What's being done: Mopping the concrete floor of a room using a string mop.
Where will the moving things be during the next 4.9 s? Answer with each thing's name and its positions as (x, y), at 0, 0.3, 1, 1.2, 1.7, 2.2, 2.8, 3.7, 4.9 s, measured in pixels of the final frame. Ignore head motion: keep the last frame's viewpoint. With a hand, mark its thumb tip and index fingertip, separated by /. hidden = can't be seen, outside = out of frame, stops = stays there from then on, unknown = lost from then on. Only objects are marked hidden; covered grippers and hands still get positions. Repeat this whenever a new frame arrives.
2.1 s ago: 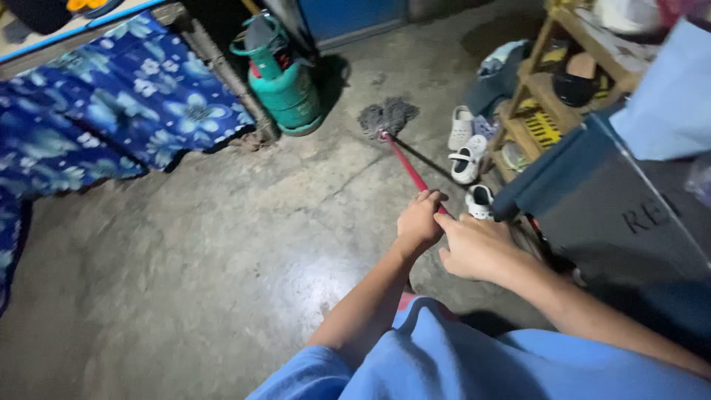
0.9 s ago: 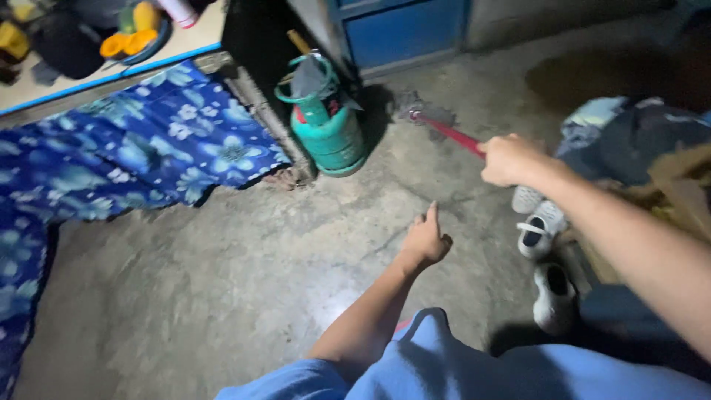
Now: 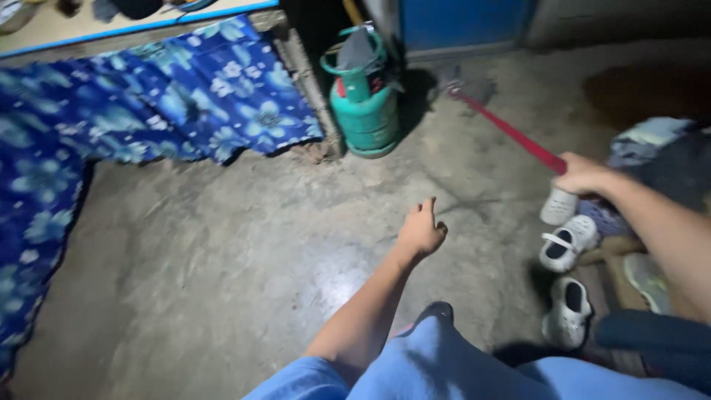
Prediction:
string mop with red handle: (497, 121) (505, 139) (528, 216) (555, 220) (594, 226) (576, 129) (541, 52) (545, 63) (571, 231)
left hand: (443, 227)/(430, 196) (493, 228)/(483, 190) (608, 277)/(584, 230) (658, 294)/(661, 247) (678, 315)/(709, 291) (533, 264)/(533, 221) (474, 178)/(472, 152) (479, 176)/(477, 152) (615, 327)/(616, 265)
right hand: (555, 183)/(557, 168) (600, 191)/(594, 169) (636, 302)/(629, 269) outside/(694, 278) (707, 316)/(695, 302) (628, 183)/(637, 158) (570, 83)/(574, 81) (570, 120)/(570, 112) (665, 364)/(654, 310)

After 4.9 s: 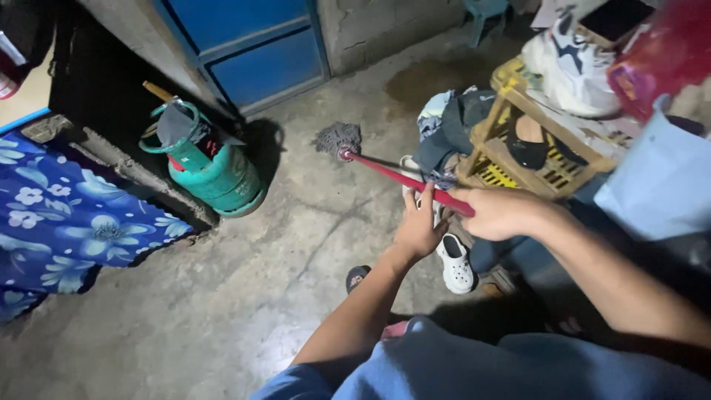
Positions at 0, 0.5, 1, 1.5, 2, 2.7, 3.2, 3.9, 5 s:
string mop with red handle: (386, 171) (370, 169) (344, 109) (336, 56) (331, 63) (363, 122) (384, 139) (356, 107) (300, 83)
left hand: (449, 221)/(427, 180) (418, 201)/(409, 178) (388, 146)/(384, 131) (353, 116)/(343, 111) (332, 111)/(321, 108) (405, 159)/(397, 122) (442, 164)/(434, 160) (415, 140)/(399, 114) (321, 162)/(294, 143)
right hand: (467, 223)/(451, 194) (417, 206)/(402, 181) (381, 135)/(379, 131) (373, 72)/(368, 60) (362, 74)/(370, 71) (413, 158)/(407, 155) (468, 186)/(452, 170) (424, 126)/(411, 121) (350, 98)/(348, 95)

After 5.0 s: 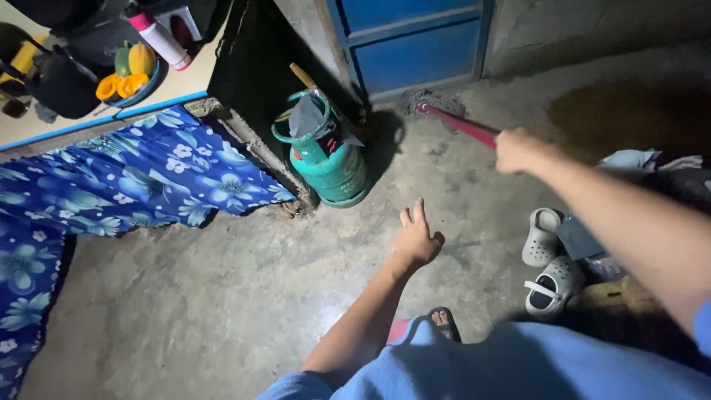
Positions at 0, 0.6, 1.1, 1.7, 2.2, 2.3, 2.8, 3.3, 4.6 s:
string mop with red handle: (451, 120) (465, 205) (523, 304) (513, 250) (464, 157) (452, 145) (422, 103) (426, 155) (445, 327)
left hand: (439, 237)/(415, 197) (497, 288)/(467, 236) (624, 370)/(577, 314) (585, 303)/(554, 258) (474, 255)/(448, 224) (452, 253)/(429, 225) (415, 226)/(392, 203) (428, 228)/(394, 196) (445, 337)/(430, 299)
right hand: (510, 162)/(508, 154) (527, 272)/(521, 259) outside/(624, 396) (595, 326)/(597, 322) (518, 199)/(520, 193) (503, 176)/(503, 174) (457, 105)/(469, 110) (453, 223)/(454, 216) outside

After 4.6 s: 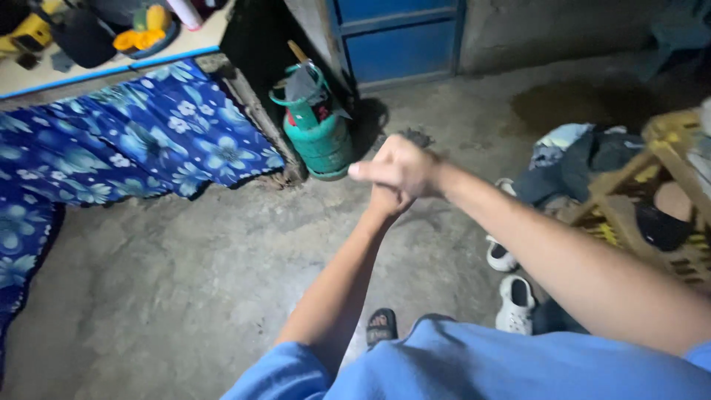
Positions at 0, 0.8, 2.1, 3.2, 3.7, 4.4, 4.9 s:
string mop with red handle: (413, 140) (318, 137) (336, 184) (338, 282) (304, 286) outside (335, 395)
left hand: (414, 180)/(404, 154) (361, 172)/(357, 168) (388, 212)/(378, 198) (364, 298)/(360, 299) (326, 289)/(330, 289) outside outside
right hand: (354, 177)/(390, 196) (297, 167)/(317, 182) (345, 210)/(350, 222) (299, 367)/(316, 367) (235, 359)/(265, 362) outside outside

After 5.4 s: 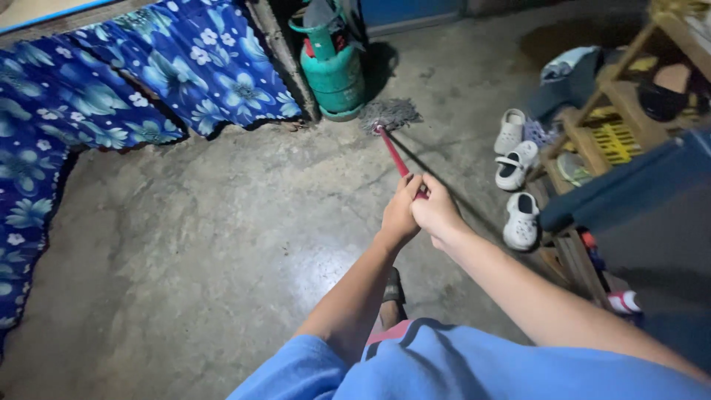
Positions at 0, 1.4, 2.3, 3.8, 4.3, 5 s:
string mop with red handle: (392, 150) (431, 177) (447, 155) (451, 175) (519, 242) (509, 150)
left hand: (425, 199)/(424, 180) (456, 239)/(458, 193) (451, 245)/(444, 201) (490, 231)/(472, 185) (570, 300)/(572, 279) (489, 239)/(474, 204)
right hand: (413, 198)/(411, 174) (459, 223)/(462, 227) (507, 169)/(502, 176) (509, 239)/(505, 224) (584, 315)/(584, 318) (546, 191)/(544, 193)

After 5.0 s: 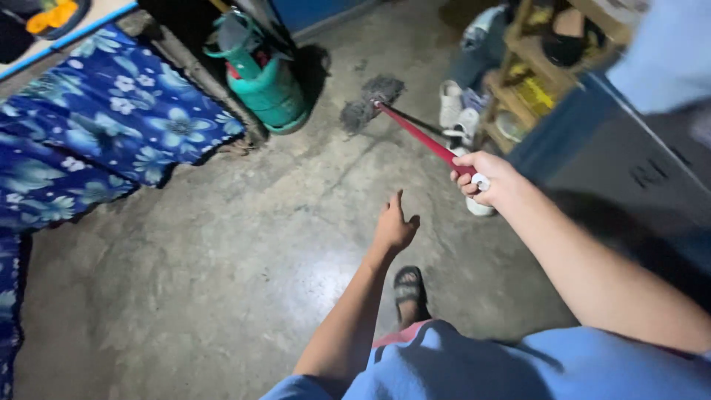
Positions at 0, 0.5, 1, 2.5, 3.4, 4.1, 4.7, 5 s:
string mop with red handle: (413, 130) (386, 97) (404, 129) (423, 107) (471, 161) (424, 268) (346, 181) (333, 172)
left hand: (417, 219)/(397, 188) (364, 180)/(342, 160) (407, 187)/(385, 163) (411, 190)/(384, 176) (497, 219)/(473, 182) (495, 320)/(483, 291) (384, 262)/(361, 237) (364, 240)/(344, 217)
right hand: (455, 161)/(455, 163) (415, 130)/(417, 132) (431, 164)/(432, 167) (459, 140)/(456, 145) (537, 217)/(538, 211) (532, 342)/(523, 322) (412, 210)/(409, 206) (401, 198)/(396, 194)

